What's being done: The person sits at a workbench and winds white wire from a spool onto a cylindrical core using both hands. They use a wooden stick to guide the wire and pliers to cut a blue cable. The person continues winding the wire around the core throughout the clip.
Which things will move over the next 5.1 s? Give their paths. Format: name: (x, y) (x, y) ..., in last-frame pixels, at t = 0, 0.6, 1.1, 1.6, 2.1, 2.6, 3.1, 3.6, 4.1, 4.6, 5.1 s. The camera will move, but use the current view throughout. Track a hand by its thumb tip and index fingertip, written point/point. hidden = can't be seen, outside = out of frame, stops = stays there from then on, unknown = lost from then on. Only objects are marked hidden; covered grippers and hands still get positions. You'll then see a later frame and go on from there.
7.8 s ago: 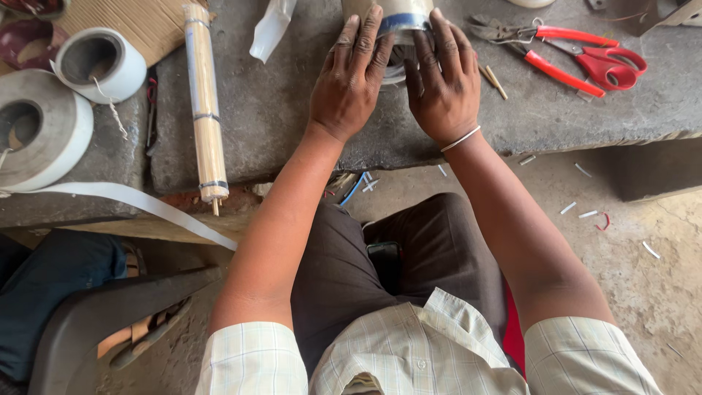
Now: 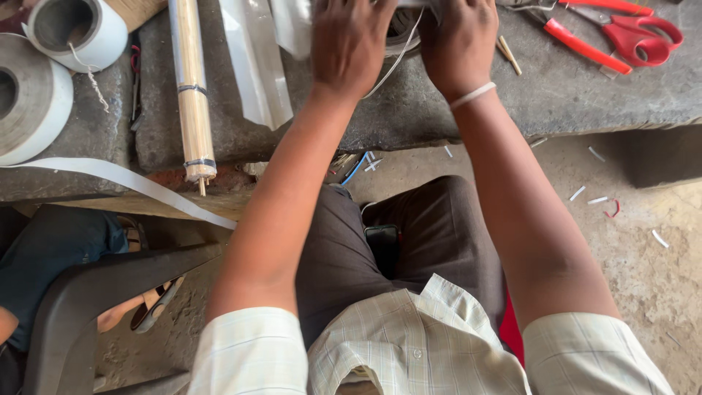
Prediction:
metal cylinder core with blue band and white windings: (404, 11) outside outside outside stops
left hand: (372, 22)/outside (394, 51)/(394, 49) (374, 14)/outside (371, 72)/(384, 24) (375, 73)/(377, 39) (380, 63)/(380, 39) (392, 71)/(394, 66) (386, 72)/(378, 61) (372, 63)/(365, 79) (372, 82)/(383, 71) (379, 70)/(384, 65)
right hand: (430, 20)/outside (414, 24)/outside (420, 8)/outside (419, 8)/outside stops

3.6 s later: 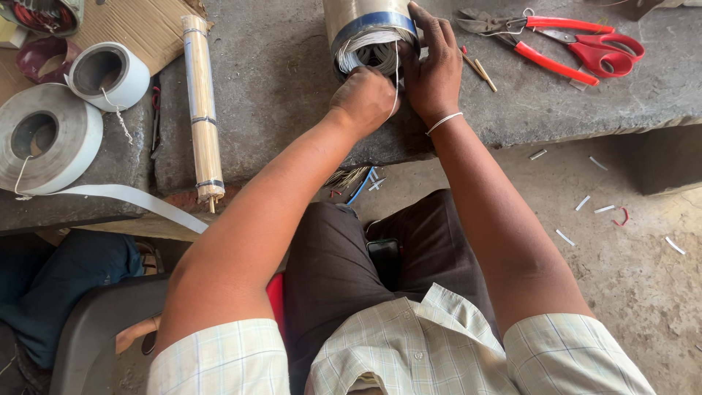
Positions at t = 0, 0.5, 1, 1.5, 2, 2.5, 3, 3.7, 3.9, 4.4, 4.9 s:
left hand: (376, 98)/(369, 88) (363, 90)/(358, 104) (364, 107)/(374, 97) (369, 95)/(374, 91) (376, 105)/(372, 90) (369, 90)/(371, 98) (357, 95)/(363, 100) (356, 126)/(367, 119) (351, 105)/(351, 100) (348, 115)/(349, 78) (361, 102)/(362, 101)

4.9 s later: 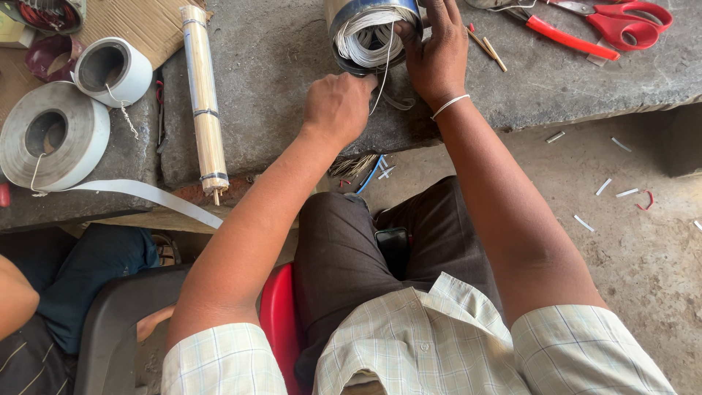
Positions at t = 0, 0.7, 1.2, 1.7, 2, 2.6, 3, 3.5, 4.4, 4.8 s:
metal cylinder core with blue band and white windings: (373, 15) (371, 20) (375, 22) (371, 30) (372, 28) (373, 27) (372, 24) (373, 16) (373, 11) (374, 26)
left hand: (364, 87)/(365, 86) (356, 86)/(351, 71) (350, 96)/(368, 73) (348, 99)/(376, 67) (355, 102)/(379, 73) (367, 98)/(372, 63) (369, 98)/(378, 65) (380, 96)/(385, 67) (384, 79)/(384, 71) (379, 91)/(384, 81)
right hand: (395, 21)/outside (395, 24)/outside (401, 22)/(418, 5) (399, 24)/(416, 13) (400, 23)/(417, 11) (400, 23)/(417, 7) (402, 19)/outside (399, 18)/outside (400, 17)/outside (401, 17)/outside

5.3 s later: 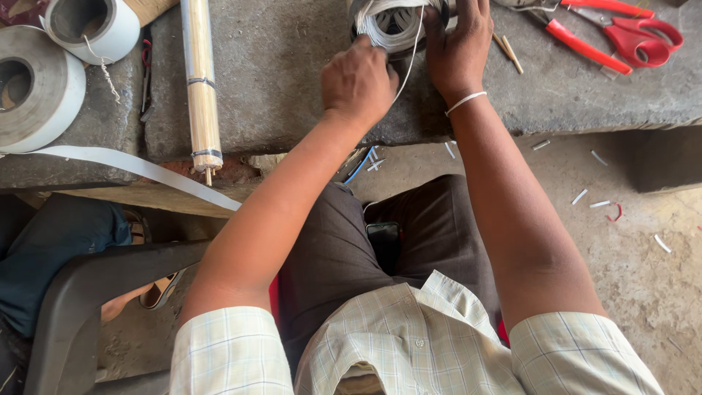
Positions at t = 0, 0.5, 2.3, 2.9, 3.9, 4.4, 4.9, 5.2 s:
metal cylinder core with blue band and white windings: (395, 13) (394, 19) (398, 23) (398, 23) (396, 42) (394, 41) outside outside
short wooden stick: (501, 46) (501, 46) (501, 46) (457, 56) hidden (398, 74) (505, 52) (503, 61)
white wire ends: (408, 70) (408, 70) (400, 81) (399, 88) (399, 88) (399, 88) (379, 67) (356, 55)
left hand: (391, 72)/(373, 67) (394, 110)/(401, 89) (368, 76)/(371, 74) (371, 72)/(375, 60) (371, 70)/(374, 63) (374, 78)/(382, 56) (372, 55)/(355, 55) (334, 31)/(338, 40)

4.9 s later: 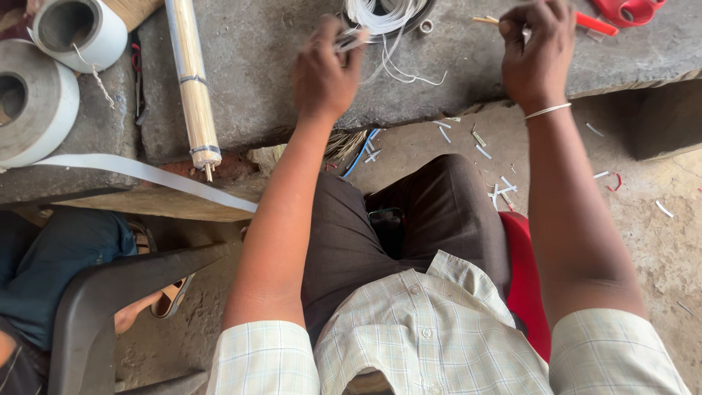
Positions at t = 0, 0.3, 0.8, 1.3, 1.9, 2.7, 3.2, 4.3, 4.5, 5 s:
white wire ends: (367, 46) (345, 34) (311, 35) (305, 30) (337, 8) (366, 38) (361, 49) (371, 43) (361, 37) (363, 34)
left hand: (360, 38)/(343, 40) (320, 15)/(325, 26) outside/(303, 6) outside (343, 45)/outside (384, 80)/(385, 38) (379, 69)/(379, 46) (390, 86)/(394, 71) (377, 71)/(385, 63) (386, 63)/(388, 46)
right hand: (513, 28)/(510, 27) (501, 26)/(503, 18) (502, 34)/(499, 29) (491, 35)/(487, 32) (412, 55)/(414, 50) (407, 83)/(410, 75) (408, 83)/(414, 46) (390, 71)/(396, 60) (433, 69)/(429, 62) (426, 189)/(426, 186)

